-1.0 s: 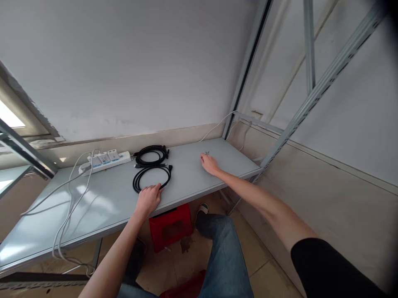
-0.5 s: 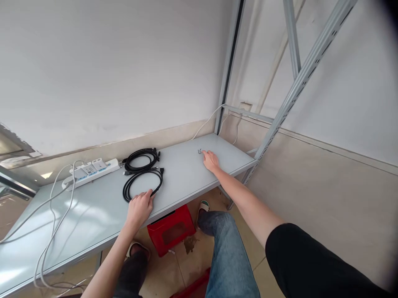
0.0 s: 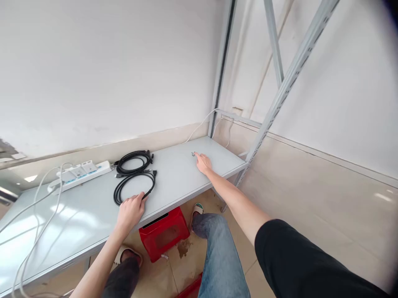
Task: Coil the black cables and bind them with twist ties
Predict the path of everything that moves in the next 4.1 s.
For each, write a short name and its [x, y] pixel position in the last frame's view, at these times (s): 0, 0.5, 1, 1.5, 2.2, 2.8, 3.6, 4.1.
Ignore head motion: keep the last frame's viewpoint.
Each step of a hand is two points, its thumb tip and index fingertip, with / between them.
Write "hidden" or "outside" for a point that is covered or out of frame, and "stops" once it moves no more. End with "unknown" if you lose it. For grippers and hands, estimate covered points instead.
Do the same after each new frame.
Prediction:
coiled black cable: [134, 188] [134, 187] [140, 191] [150, 190] [164, 189] [150, 189] [148, 184] [145, 184]
black twist tie: [193, 154] [193, 154] [193, 154] [193, 155] hidden hidden [164, 181] hidden
left hand: [145, 198]/[143, 201] [144, 197]/[143, 201] [152, 199]/[152, 196] [155, 195]/[162, 186] [175, 204]/[175, 206] [158, 203]/[155, 200] [156, 195]/[154, 197] [156, 194]/[155, 196]
right hand: [198, 160]/[194, 154] [198, 160]/[194, 154] [198, 160]/[194, 154] [196, 158]/[194, 155] [196, 159]/[196, 158] [198, 158]/[197, 159] [163, 177]/[166, 180] [158, 188]/[161, 191]

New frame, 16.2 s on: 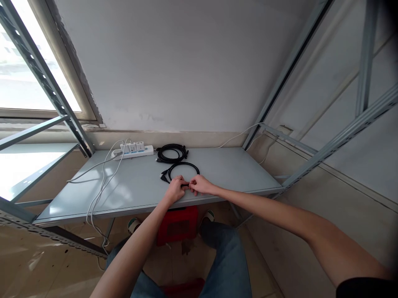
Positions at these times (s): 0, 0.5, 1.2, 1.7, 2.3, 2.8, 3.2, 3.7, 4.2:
coiled black cable: [183, 174] [183, 174] [182, 173] [183, 172] [180, 178] [177, 146] [176, 145] [174, 151] [174, 151]
left hand: [186, 186]/[190, 185] [182, 186]/[187, 189] [186, 186]/[190, 183] [187, 183]/[188, 184] [188, 187]/[181, 192] [185, 157]/[175, 160] [184, 153]/[179, 155] [167, 154]/[162, 160] [143, 172]/[141, 179]
right hand: [190, 186]/[190, 190] [190, 186]/[188, 187] [190, 185]/[192, 188] [234, 171]/[234, 168] stops

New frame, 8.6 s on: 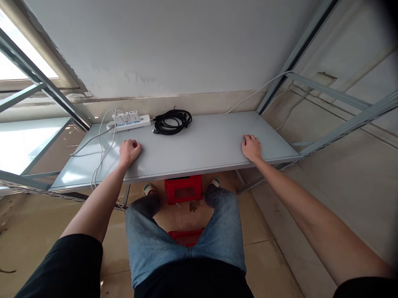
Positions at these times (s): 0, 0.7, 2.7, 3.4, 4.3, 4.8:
smartphone: hidden hidden [183, 184] hidden hidden [176, 179]
right hand: [244, 142]/[242, 137] [244, 142]/[242, 135] [182, 187]/[180, 183] unknown

